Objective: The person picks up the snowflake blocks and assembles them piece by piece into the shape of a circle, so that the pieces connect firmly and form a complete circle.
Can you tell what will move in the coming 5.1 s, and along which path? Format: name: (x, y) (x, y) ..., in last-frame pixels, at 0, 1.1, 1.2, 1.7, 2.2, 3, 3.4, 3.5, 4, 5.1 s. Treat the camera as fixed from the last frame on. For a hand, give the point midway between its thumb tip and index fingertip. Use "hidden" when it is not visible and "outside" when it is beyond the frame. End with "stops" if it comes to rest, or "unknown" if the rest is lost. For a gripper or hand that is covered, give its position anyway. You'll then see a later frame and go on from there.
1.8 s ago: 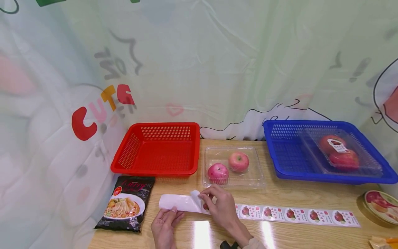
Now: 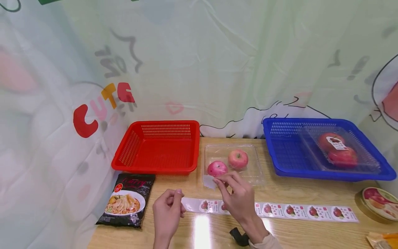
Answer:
white apple sticker label: (210, 181) (213, 176) (212, 173) (217, 167) (222, 169) (228, 163) (232, 159) stops
left hand: (191, 192) (222, 176) (222, 175) (221, 172) (223, 174) (227, 166) (230, 161) stops
right hand: (224, 179) (226, 177) (227, 177) (236, 170) (240, 169) (248, 163) (252, 159) stops

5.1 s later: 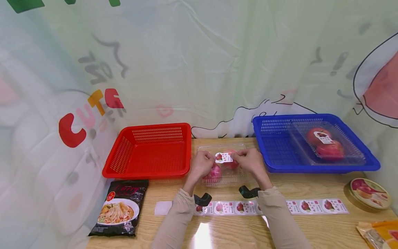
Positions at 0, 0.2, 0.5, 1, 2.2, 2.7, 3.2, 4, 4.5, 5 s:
left hand: (224, 159) (224, 159) (224, 159) (223, 161) (222, 162) (222, 162) (218, 157) (208, 175) (208, 178) (209, 178)
right hand: (243, 157) (242, 157) (242, 157) (242, 157) (243, 157) (243, 156) (244, 154) (286, 159) (322, 170) (326, 170)

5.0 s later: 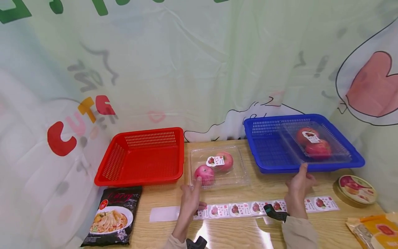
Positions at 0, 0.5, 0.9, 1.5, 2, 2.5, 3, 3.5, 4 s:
white apple sticker label: (215, 161) (213, 161) (212, 160) (211, 158) (215, 160) (221, 160) (233, 141) (256, 125) (270, 122)
clear plastic box with two apples: (218, 167) (217, 167) (215, 167) (215, 167) (215, 168) (225, 170) (241, 152) (264, 137) (275, 132)
left hand: (203, 181) (209, 178) (205, 174) (206, 173) (202, 168) (208, 164) (217, 141) (234, 126) (250, 121)

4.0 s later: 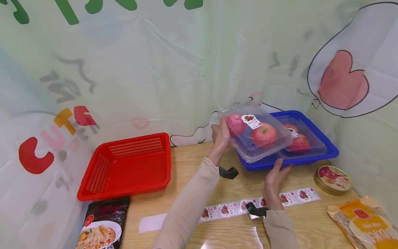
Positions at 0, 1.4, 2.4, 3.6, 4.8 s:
white apple sticker label: (252, 122) (264, 126) (260, 129) stops
clear plastic box with two apples: (257, 131) (268, 135) (264, 137) (259, 137) (260, 137)
left hand: (233, 122) (248, 123) (243, 123) (246, 130) unknown

